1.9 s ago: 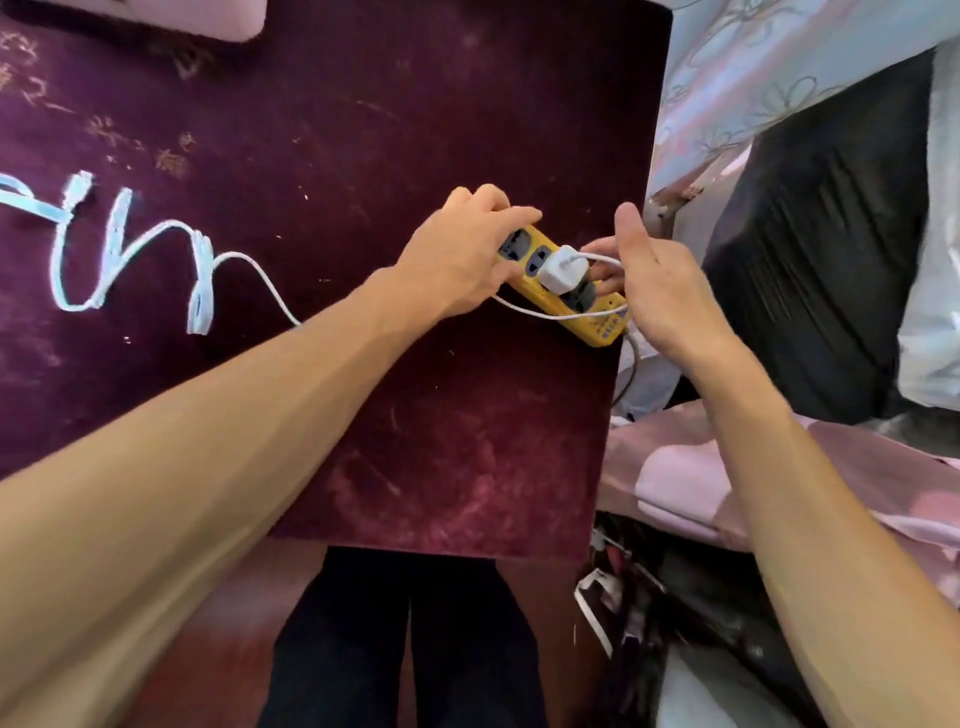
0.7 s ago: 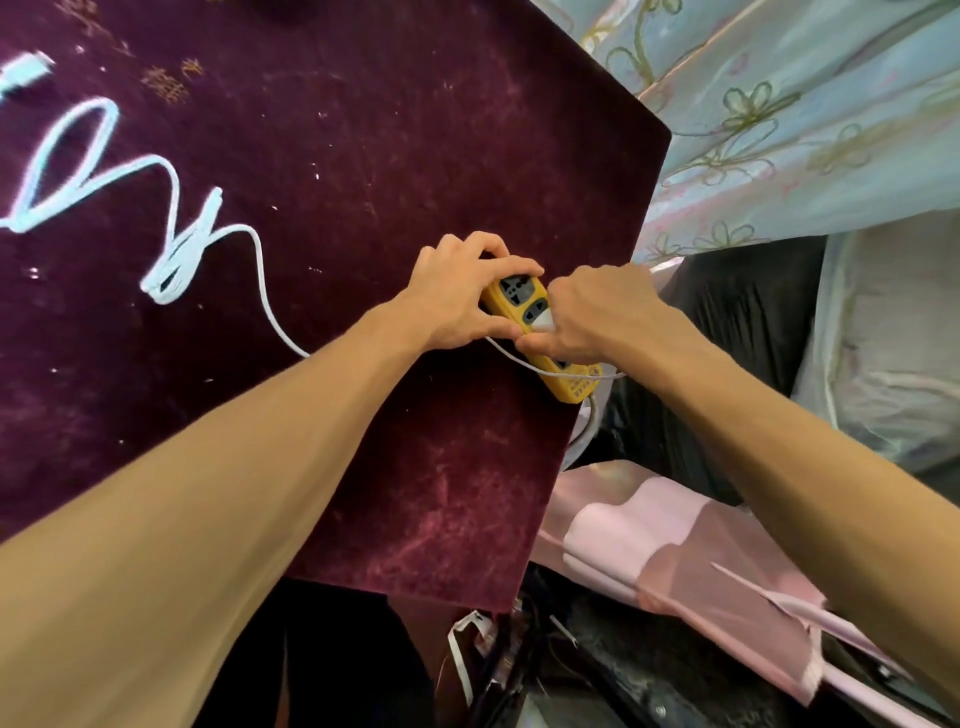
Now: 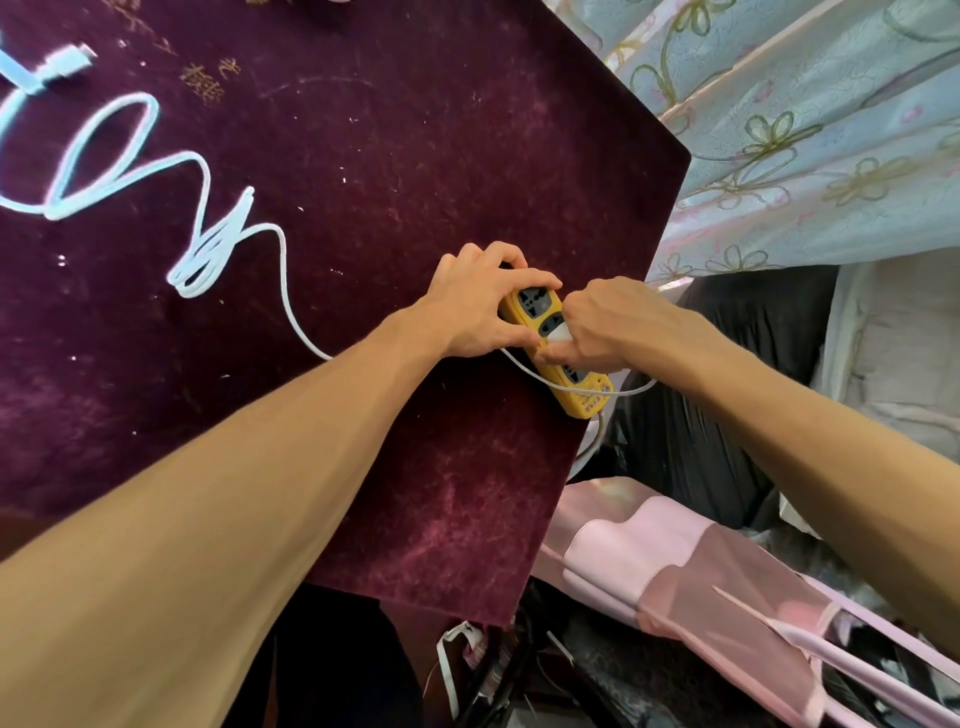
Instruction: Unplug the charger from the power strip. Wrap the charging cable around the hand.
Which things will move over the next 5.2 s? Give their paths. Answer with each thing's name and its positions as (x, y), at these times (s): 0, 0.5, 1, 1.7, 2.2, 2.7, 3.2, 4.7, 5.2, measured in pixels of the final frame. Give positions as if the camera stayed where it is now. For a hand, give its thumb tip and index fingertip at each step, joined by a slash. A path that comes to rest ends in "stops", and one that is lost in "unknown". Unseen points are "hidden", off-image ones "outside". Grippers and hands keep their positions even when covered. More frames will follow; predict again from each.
white charger plug: (559, 335) (562, 335) (564, 335) (564, 334) (574, 329) (669, 534) hidden hidden hidden
white charging cable: (210, 248) (210, 248) (210, 248) (210, 248) (210, 248) (225, 228) hidden hidden hidden
left hand: (544, 336)/(558, 279) (542, 333)/(559, 280) (541, 333)/(561, 280) (541, 332)/(561, 281) (541, 332)/(562, 281) (481, 394)/(496, 380) unknown
right hand: (528, 349)/(589, 330) (541, 347)/(590, 336) (543, 346)/(590, 336) (544, 347)/(589, 334) (553, 341)/(591, 348) (603, 556)/(610, 495) unknown

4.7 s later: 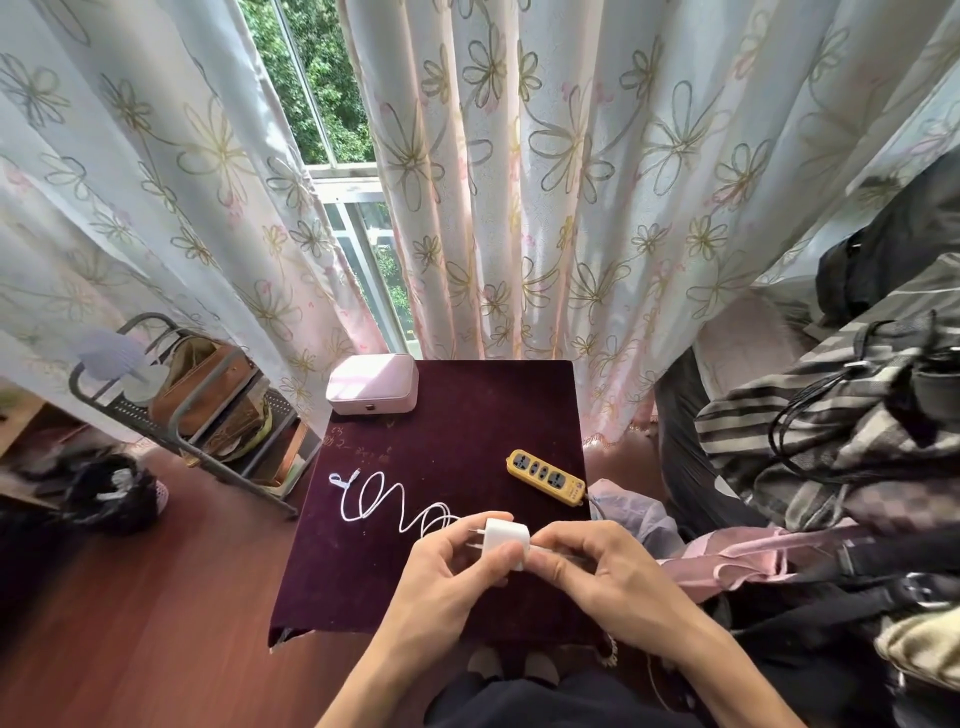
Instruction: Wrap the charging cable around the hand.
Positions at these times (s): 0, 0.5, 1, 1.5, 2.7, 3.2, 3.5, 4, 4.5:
white charger plug: (506, 540) (495, 548) (396, 561) (364, 588) (340, 612) stops
white charging cable: (420, 519) (421, 521) (419, 518) (416, 512) (408, 526) (521, 502) (531, 483) (469, 495) (463, 522)
left hand: (517, 553)/(516, 526) (505, 559)/(506, 534) (408, 562)/(399, 561) (363, 586)/(352, 591) (484, 513)/(513, 514) (557, 476)/(617, 489) (564, 431)/(647, 422) (465, 418)/(497, 391) (497, 429)/(527, 413)
right hand: (522, 551)/(519, 571) (512, 561)/(505, 576) (541, 534)/(532, 550) (536, 590)/(532, 590) (471, 646)/(463, 642) unknown

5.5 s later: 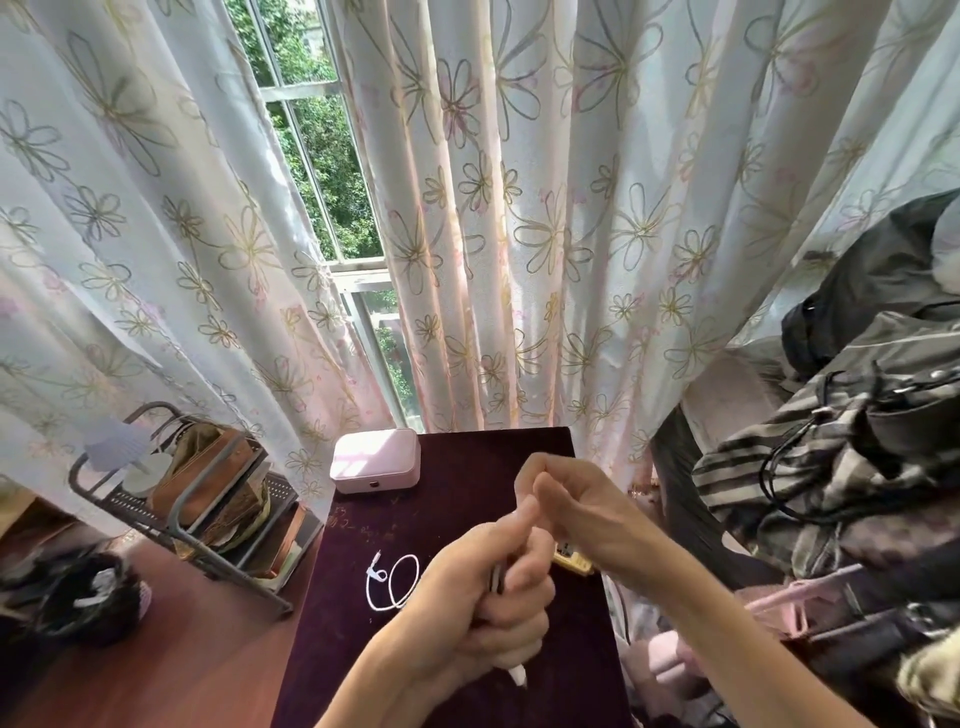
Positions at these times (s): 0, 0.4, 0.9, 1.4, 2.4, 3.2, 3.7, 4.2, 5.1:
white charging cable: (497, 579) (461, 541) (458, 586) (432, 588) (451, 560) (466, 598) (511, 623) (502, 561) (491, 577)
left hand: (531, 493)/(517, 581) (476, 453)/(532, 458) (498, 517)/(535, 517) (474, 491)/(520, 509) (484, 487)/(531, 509) (501, 504)/(539, 502) (529, 510)/(625, 637) (545, 511)/(615, 515) (538, 527)/(571, 541)
right hand: (535, 484)/(523, 515) (487, 548)/(480, 591) (472, 668)/(486, 640) (479, 657)/(474, 631) (477, 564)/(483, 601) (511, 658)/(493, 665) (526, 537)/(525, 521) (515, 515)/(488, 507) (492, 661)/(511, 621)

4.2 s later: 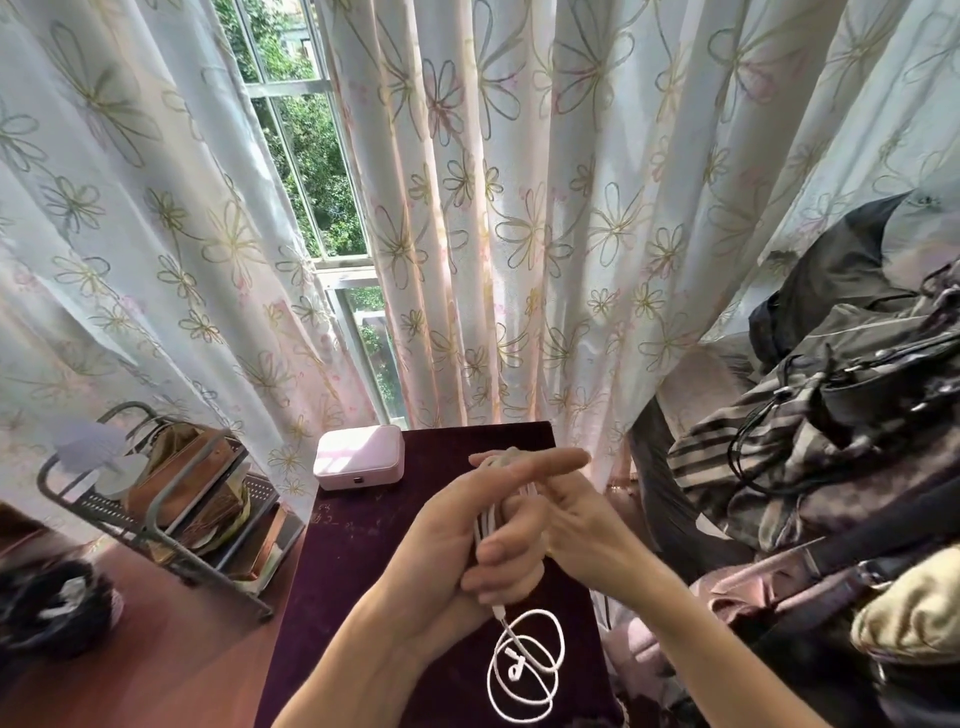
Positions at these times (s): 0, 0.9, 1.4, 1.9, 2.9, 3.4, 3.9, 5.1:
white charging cable: (490, 522) (481, 535) (531, 567) (536, 541) (468, 504) (502, 527) (494, 501) (519, 528)
left hand: (531, 470)/(595, 471) (524, 492)/(554, 505) (543, 475)/(629, 585) (547, 461)/(624, 549) (489, 441)/(516, 481) (513, 433)/(584, 552) (513, 426)/(559, 492) (519, 448)/(585, 547)
right hand: (502, 484)/(476, 477) (484, 599)/(500, 572) (505, 419)/(528, 465) (518, 412)/(525, 470) (484, 607)/(483, 587) (508, 505)/(521, 452) (540, 436)/(521, 469) (528, 477)/(537, 470)

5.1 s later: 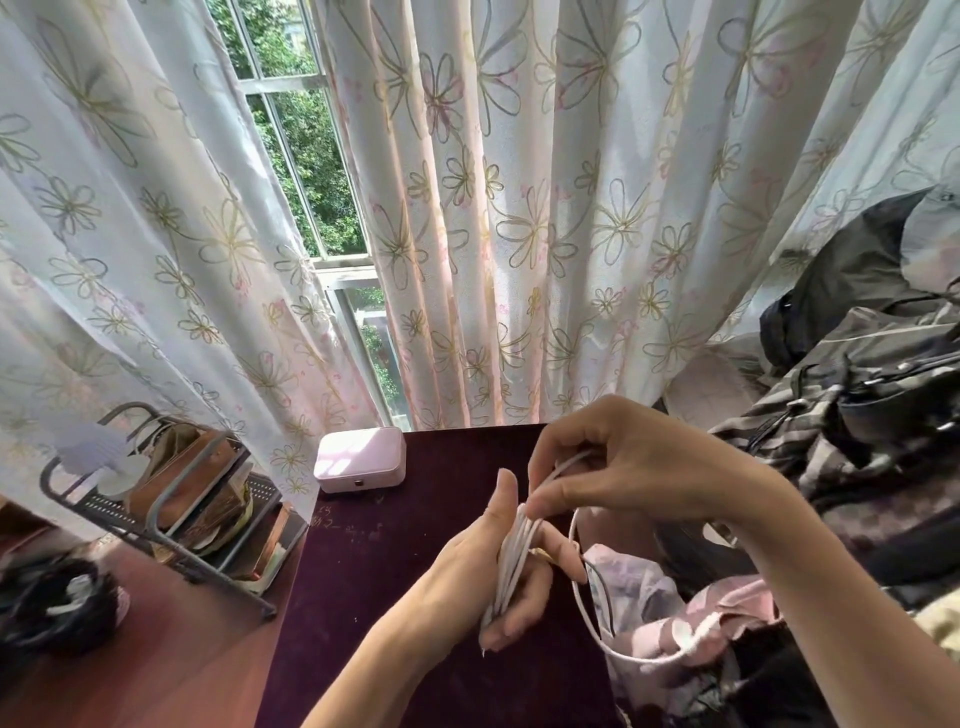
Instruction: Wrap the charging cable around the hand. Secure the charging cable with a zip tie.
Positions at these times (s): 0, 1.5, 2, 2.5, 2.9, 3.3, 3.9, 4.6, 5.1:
white charging cable: (513, 560) (471, 516) (498, 539) (471, 515) (459, 494) (462, 495) (461, 463) (463, 446) (457, 431)
left hand: (514, 473)/(584, 579) (494, 457)/(523, 493) (494, 468)/(573, 555) (484, 452)/(518, 503) (454, 422)/(493, 445) (447, 419)/(477, 440) (451, 426)/(494, 443) (450, 408)/(490, 419) (460, 398)/(502, 418)
right hand: (523, 507)/(533, 497) (476, 589)/(493, 564) (518, 480)/(526, 468) (516, 471)/(489, 476) (511, 551)/(507, 512) (496, 593)/(482, 561) (494, 527)/(479, 498) (492, 497)/(477, 480) (507, 477)/(481, 460)

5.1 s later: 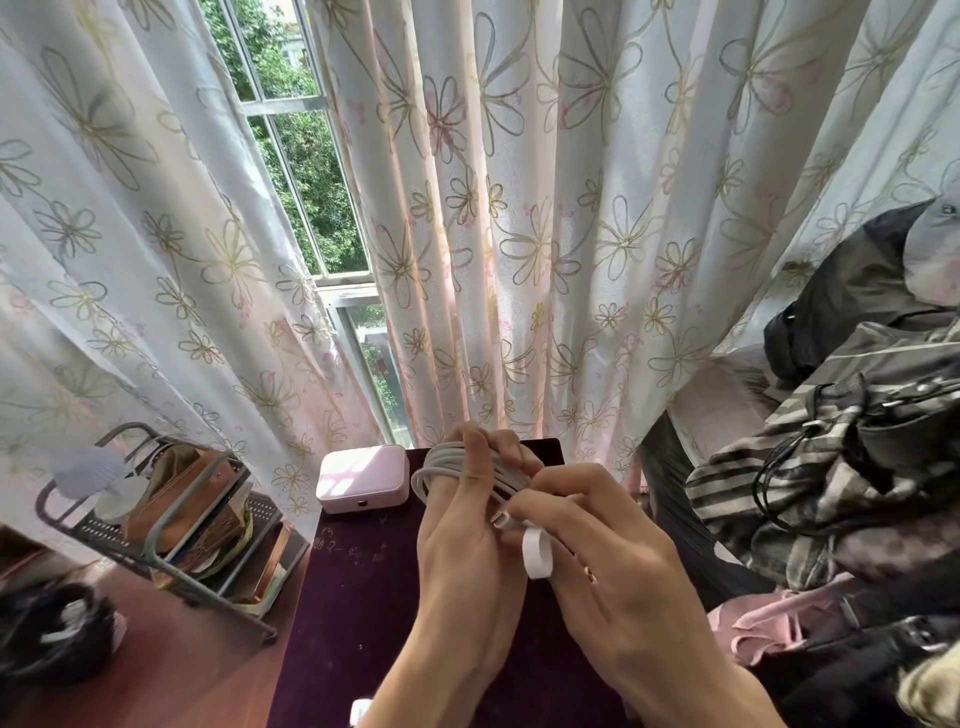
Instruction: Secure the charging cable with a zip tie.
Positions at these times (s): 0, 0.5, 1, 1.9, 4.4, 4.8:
white charging cable: (477, 471) (464, 479) (456, 499) (488, 529) (572, 466) (581, 461)
left hand: (479, 436)/(523, 456) (434, 454)/(496, 457) (456, 457)/(509, 489) (424, 465)/(503, 508) unknown
right hand: (532, 522)/(503, 503) (519, 535)/(498, 500) (496, 536)/(495, 514) (542, 551)/(532, 564) (588, 493)/(566, 446) (601, 495)/(581, 452)

